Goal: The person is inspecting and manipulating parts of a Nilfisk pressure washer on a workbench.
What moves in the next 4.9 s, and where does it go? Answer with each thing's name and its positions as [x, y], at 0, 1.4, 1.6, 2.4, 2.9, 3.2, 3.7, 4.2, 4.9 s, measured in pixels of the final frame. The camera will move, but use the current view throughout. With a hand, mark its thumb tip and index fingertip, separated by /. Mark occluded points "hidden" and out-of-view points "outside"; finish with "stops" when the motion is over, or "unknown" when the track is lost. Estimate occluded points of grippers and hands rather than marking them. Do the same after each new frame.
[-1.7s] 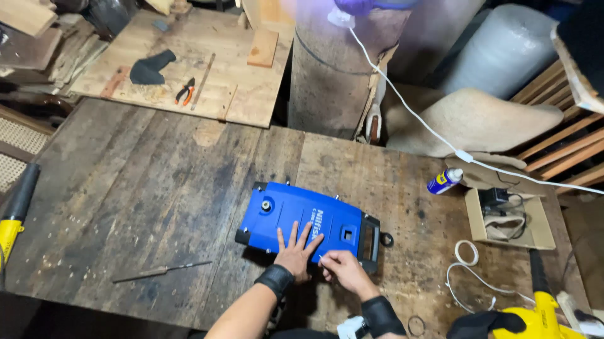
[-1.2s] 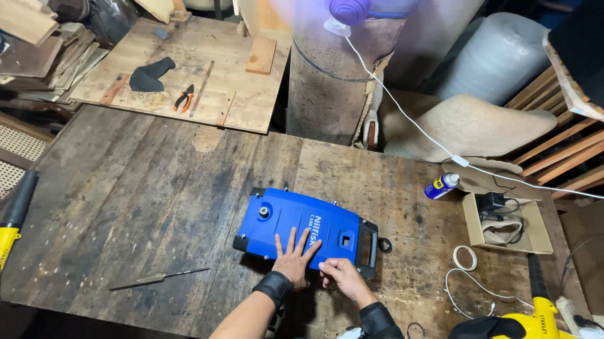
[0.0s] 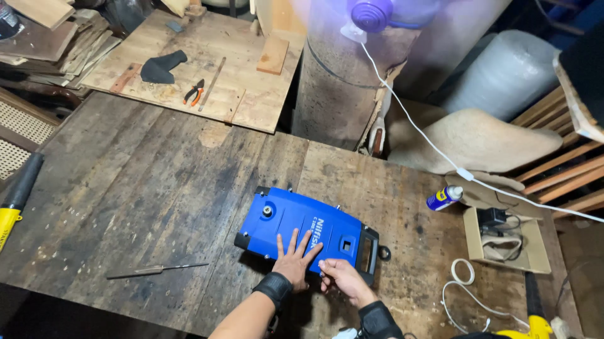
right hand: [319, 264]/[324, 277] [324, 275]/[319, 272] [331, 272]/[322, 272] [324, 258]/[322, 273] [324, 280]/[325, 276] [337, 265]/[329, 266] [329, 273]/[321, 272] [331, 272]/[319, 269] [321, 268]/[320, 277]

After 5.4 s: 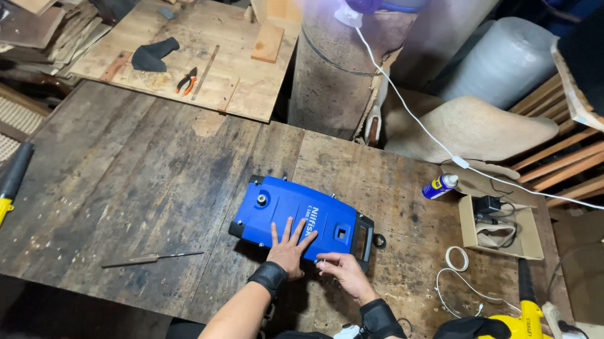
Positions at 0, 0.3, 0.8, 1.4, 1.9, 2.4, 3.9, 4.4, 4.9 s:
right hand: [321, 265]/[316, 257] [330, 256]/[319, 256] [320, 249]/[315, 261] [320, 251]/[318, 263] [316, 268]/[316, 260] [324, 263]/[315, 258] [319, 247]/[317, 261] [314, 262]/[318, 258] [322, 259]/[314, 255]

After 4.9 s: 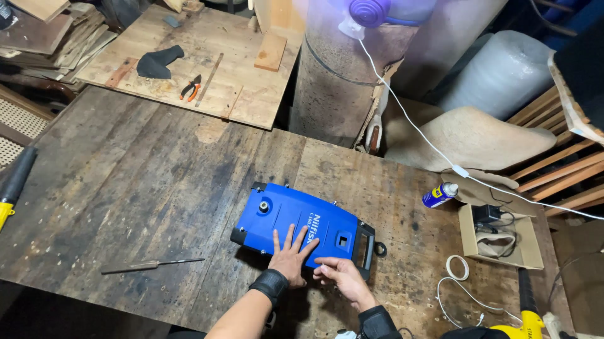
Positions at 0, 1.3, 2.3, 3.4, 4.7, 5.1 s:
right hand: [322, 266]/[314, 262] [333, 255]/[321, 265] [321, 258]/[321, 267] [325, 268]/[317, 263] [328, 262]/[314, 263] [327, 252]/[318, 266]

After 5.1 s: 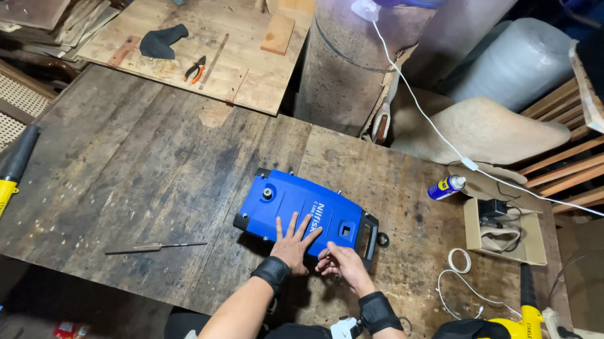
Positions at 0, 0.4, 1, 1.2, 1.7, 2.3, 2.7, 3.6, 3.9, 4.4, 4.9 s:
right hand: [331, 243]/[321, 257] [320, 259]/[318, 257] [333, 242]/[323, 256] [320, 254]/[318, 263] [322, 264]/[326, 258] [337, 245]/[325, 249] [338, 243]/[326, 254] [331, 253]/[322, 252] [333, 243]/[320, 250] [323, 257]/[324, 258] [332, 242]/[322, 248]

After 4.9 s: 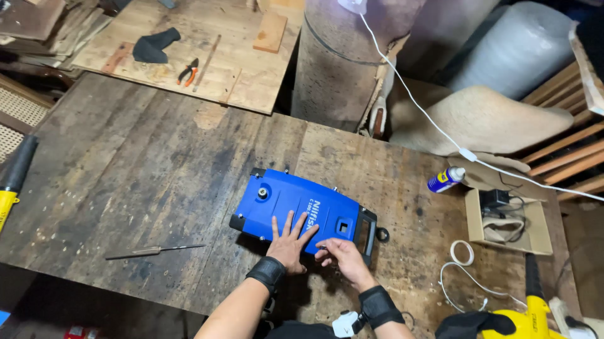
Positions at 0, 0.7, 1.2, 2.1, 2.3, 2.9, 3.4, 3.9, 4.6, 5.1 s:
small metal hex key: [323, 250] [319, 256] [317, 257] [321, 254] [317, 256] [318, 256] [324, 254] [348, 256] [360, 257] [360, 257]
right hand: [327, 240]/[318, 246] [324, 247]/[316, 248] [317, 249]/[318, 258] [326, 242]/[318, 256] [317, 247]/[318, 258] [318, 248]/[316, 248] [329, 251]/[324, 248] [352, 252]/[345, 251] [370, 257]/[363, 255] [372, 256]/[365, 254]

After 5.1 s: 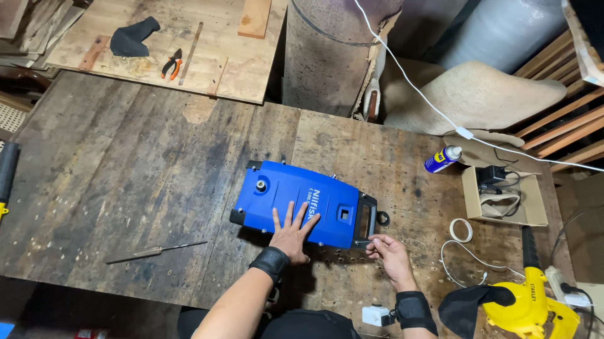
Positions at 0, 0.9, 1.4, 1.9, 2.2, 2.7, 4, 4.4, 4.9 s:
right hand: [376, 239]/[369, 238] [368, 236]/[362, 253] [366, 250]/[360, 236] [369, 237]/[361, 236] [372, 236]/[364, 239] [365, 236]/[360, 240] [365, 238]/[357, 245] [360, 236]/[355, 246] [357, 236]/[355, 246]

